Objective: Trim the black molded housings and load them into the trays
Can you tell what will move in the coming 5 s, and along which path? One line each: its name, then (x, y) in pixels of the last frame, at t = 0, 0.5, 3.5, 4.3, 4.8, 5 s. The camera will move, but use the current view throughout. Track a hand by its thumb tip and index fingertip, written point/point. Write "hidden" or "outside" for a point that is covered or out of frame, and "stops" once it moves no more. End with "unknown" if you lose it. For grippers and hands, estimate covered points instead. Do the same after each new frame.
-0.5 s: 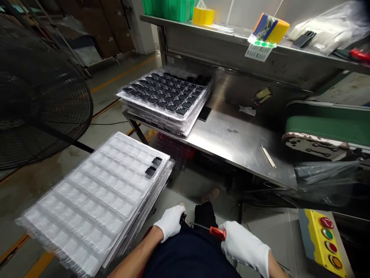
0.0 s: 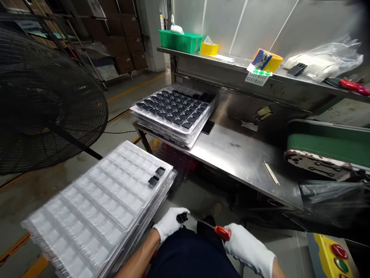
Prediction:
black molded housing: (182, 218) (183, 219) (209, 211) (231, 239) (224, 238) (226, 241)
red air blow gun: (222, 232) (219, 238) (283, 205) stops
left hand: (190, 222)/(189, 218) (188, 224)/(187, 221) (218, 221)/(212, 215) (238, 244)/(240, 227) (243, 264)/(225, 214) (246, 266)/(232, 226)
right hand: (230, 249)/(225, 247) (228, 256)/(221, 250) (259, 198)/(255, 198) (237, 256)/(240, 255) (232, 264)/(234, 262) (235, 270)/(236, 268)

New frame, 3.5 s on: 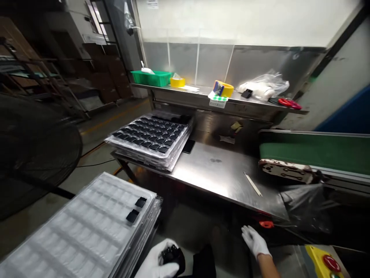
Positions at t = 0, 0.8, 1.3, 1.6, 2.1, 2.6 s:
black molded housing: (172, 258) outside outside outside outside outside
left hand: (181, 270)/(176, 262) outside/(197, 277) outside/(185, 260) outside/(191, 277) outside outside/(193, 262)
right hand: (246, 220)/(244, 220) outside outside outside outside outside

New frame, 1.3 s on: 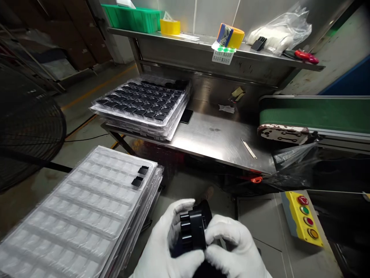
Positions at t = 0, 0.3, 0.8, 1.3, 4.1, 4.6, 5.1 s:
black molded housing: (192, 230) (195, 233) (204, 240) (205, 234) hidden hidden hidden
left hand: (208, 252)/(193, 204) (210, 254)/(200, 215) (218, 259)/(214, 236) (209, 263)/(200, 206) unknown
right hand: (202, 253)/(203, 251) (205, 258)/(204, 256) (215, 259)/(214, 258) (208, 247)/(218, 257) unknown

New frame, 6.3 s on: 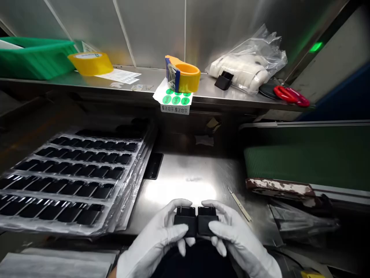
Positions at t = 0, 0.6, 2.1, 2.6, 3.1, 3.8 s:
black molded housing: (185, 222) (170, 267) (192, 220) stops
black molded housing: (208, 221) (203, 267) (211, 220) stops
left hand: (192, 224)/(193, 205) (171, 257)/(170, 234) outside outside outside outside
right hand: (208, 223)/(202, 203) (197, 273)/(196, 234) unknown

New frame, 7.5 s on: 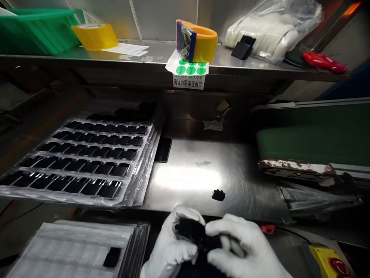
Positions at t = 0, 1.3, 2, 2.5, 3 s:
black molded housing: (194, 232) (197, 241) (185, 231) (185, 229) (183, 215)
cream-handled trimming knife: hidden (273, 208) (209, 237) (213, 239) (213, 224)
left hand: (199, 250)/(197, 221) (204, 246)/(197, 248) (199, 236)/(192, 229) (200, 236)/(194, 230) (188, 215)/(190, 212)
right hand: (210, 248)/(206, 231) (229, 223)/(209, 218) (208, 240)/(198, 211) (210, 243)/(198, 219) (195, 217)/(193, 220)

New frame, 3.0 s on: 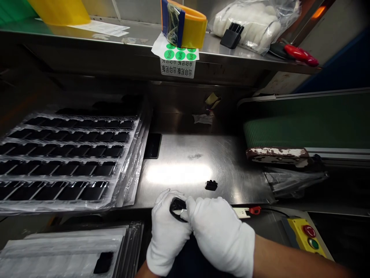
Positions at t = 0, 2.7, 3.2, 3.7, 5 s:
black molded housing: (179, 208) (210, 177) stops
cream-handled trimming knife: (208, 213) (230, 160) stops

